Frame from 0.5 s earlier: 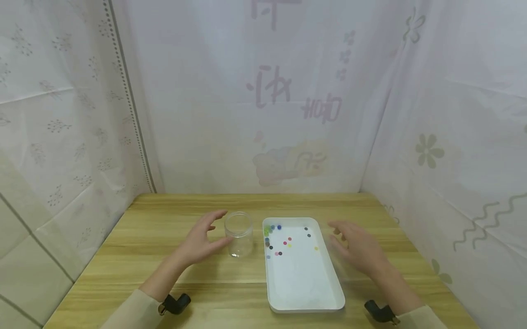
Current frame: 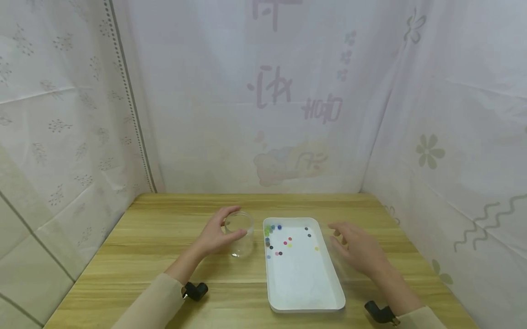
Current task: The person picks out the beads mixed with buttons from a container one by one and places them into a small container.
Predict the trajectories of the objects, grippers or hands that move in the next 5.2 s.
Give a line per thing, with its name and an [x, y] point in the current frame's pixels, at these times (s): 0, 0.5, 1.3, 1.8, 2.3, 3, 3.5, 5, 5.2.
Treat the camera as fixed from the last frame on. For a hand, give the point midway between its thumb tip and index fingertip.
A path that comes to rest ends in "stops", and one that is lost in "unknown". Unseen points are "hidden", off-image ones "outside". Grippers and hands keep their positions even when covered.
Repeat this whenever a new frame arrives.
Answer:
right hand: [341, 234] [341, 235] [345, 235] [348, 231] [347, 231] [348, 219] [338, 209] [291, 220] [287, 224]

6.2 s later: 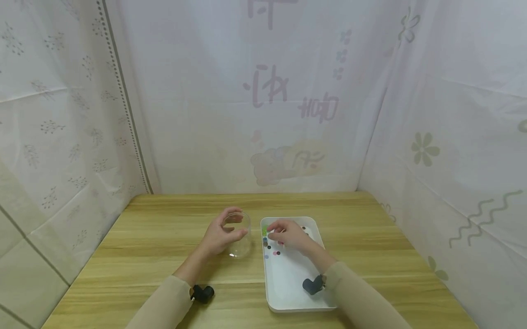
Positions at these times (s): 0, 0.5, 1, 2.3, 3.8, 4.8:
gray-blue button: [264, 239] [264, 239] [264, 239] [267, 239] [278, 223] [278, 213]
right hand: [277, 236] [276, 239] [275, 240] [276, 241] [287, 225] [287, 216]

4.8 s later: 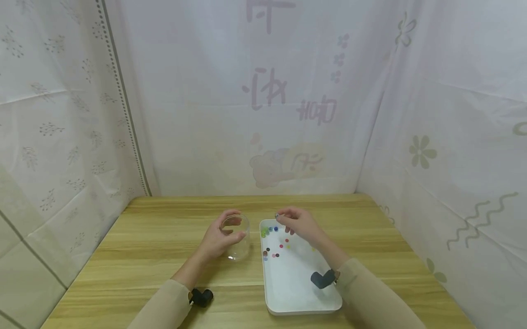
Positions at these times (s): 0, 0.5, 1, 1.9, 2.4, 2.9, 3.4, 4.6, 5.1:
gray-blue button: [277, 216] [274, 212] [266, 210] [249, 213] [243, 214] [239, 215] [236, 215] [231, 218] hidden
right hand: [286, 219] [283, 215] [275, 214] [258, 215] [251, 215] [248, 217] [245, 219] [242, 219] [248, 215]

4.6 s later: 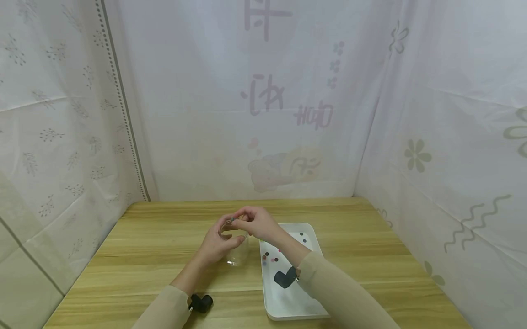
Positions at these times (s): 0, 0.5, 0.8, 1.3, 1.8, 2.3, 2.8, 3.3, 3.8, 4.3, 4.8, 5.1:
right hand: [241, 222] [247, 219] [256, 216] [268, 217] [277, 221] [286, 218] [285, 224] [279, 232] [275, 237] [272, 243] [271, 247] [272, 248]

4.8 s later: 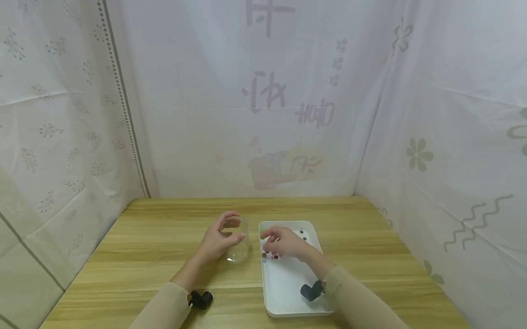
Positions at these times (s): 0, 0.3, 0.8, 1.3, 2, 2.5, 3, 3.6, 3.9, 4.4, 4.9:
brown button: [264, 255] [264, 255] [264, 255] [264, 255] [264, 255] [264, 255] [264, 255] [264, 254] [265, 251] [271, 233] [275, 222]
right hand: [271, 245] [272, 247] [271, 249] [272, 248] [274, 255] [273, 258] [273, 258] [273, 256] [274, 252] [280, 236] [284, 224]

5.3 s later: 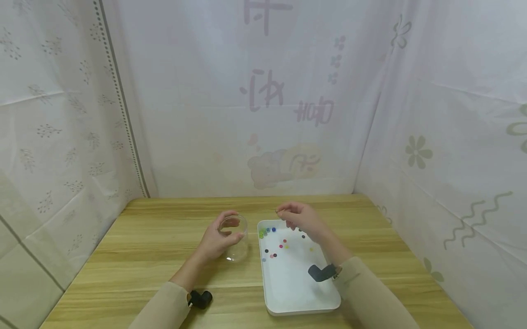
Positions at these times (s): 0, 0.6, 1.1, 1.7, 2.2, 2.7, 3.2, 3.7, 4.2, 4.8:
brown button: [278, 213] [272, 210] [262, 207] [249, 206] [240, 212] [236, 216] [233, 218] hidden hidden hidden
right hand: [287, 215] [281, 212] [270, 208] [257, 208] [248, 213] [245, 218] [242, 219] [245, 214] [250, 212] [265, 209]

